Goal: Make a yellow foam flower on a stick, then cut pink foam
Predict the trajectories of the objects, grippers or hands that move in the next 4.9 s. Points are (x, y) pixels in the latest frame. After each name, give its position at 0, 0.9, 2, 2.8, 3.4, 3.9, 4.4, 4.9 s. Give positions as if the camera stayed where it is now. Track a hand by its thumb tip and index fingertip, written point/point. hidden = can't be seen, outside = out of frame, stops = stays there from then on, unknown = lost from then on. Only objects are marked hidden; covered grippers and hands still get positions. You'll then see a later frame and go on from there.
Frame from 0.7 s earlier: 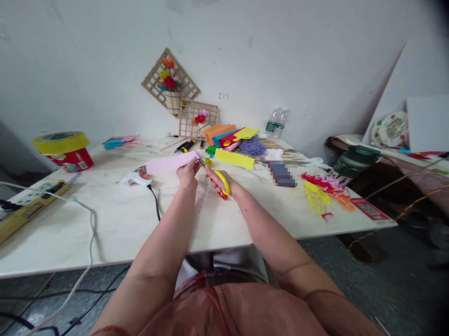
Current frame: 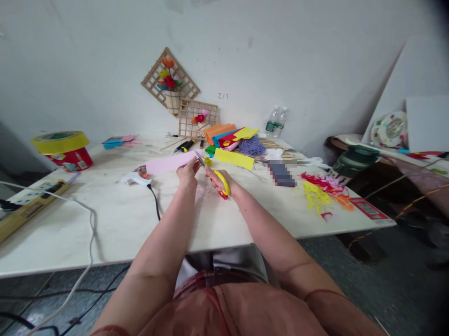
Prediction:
right hand: (205, 166)/(206, 178) (208, 165)/(208, 176) (209, 166)/(209, 177) (210, 167)/(209, 177) (214, 173)/(212, 175) (214, 168)/(211, 176) (211, 167)/(208, 176) (211, 165)/(207, 176)

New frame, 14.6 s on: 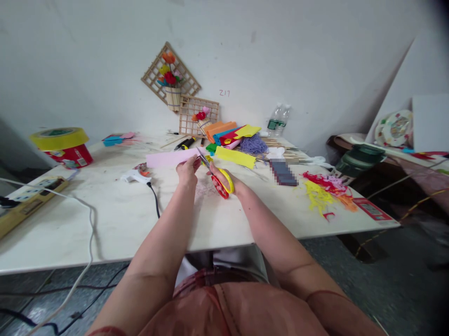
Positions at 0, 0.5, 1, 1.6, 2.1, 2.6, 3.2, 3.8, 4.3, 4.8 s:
right hand: (212, 163)/(208, 175) (211, 164)/(207, 176) (211, 165)/(209, 176) (212, 163)/(208, 175) (212, 163)/(209, 176) (211, 162)/(207, 175) (209, 162)/(207, 176) (206, 165)/(207, 176) (205, 169)/(213, 180) (208, 167)/(212, 181)

